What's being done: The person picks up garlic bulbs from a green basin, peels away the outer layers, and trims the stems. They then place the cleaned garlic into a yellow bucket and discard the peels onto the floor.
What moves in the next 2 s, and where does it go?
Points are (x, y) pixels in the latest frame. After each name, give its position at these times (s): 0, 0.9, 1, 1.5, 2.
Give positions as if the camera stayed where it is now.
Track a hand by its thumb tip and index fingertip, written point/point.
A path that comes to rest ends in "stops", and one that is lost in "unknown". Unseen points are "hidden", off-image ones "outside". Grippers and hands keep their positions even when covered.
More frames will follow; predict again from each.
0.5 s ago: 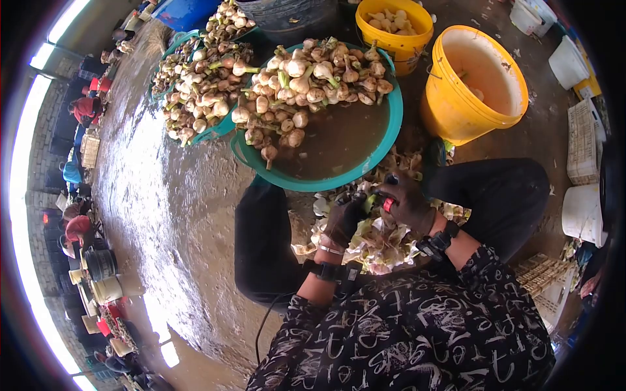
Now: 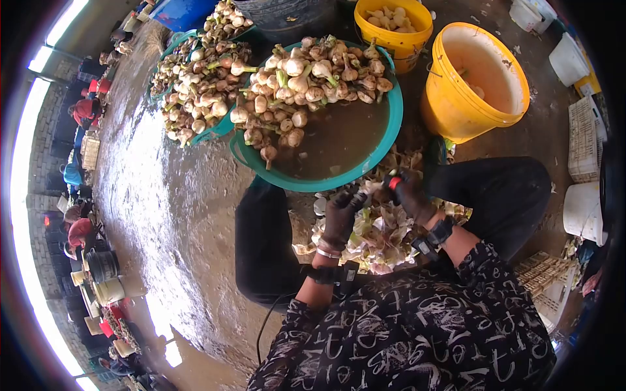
small knife with red handle: (394, 183) (401, 113) (380, 138) (379, 183) (395, 180)
peeled white garlic bulb with green stem: (373, 192) outside hidden hidden hidden
unpeeled brownish garlic bulb: hidden (300, 134) (320, 141) (366, 189) (375, 193)
left hand: (365, 195)/(366, 196) (306, 134)/(292, 135) (321, 148)/(313, 144) (377, 195)/(365, 176) (377, 195)/(363, 168)
right hand: (384, 178)/(385, 177) (397, 99)/(381, 110) (373, 129)/(370, 145) (373, 177)/(379, 176) (391, 184)/(385, 184)

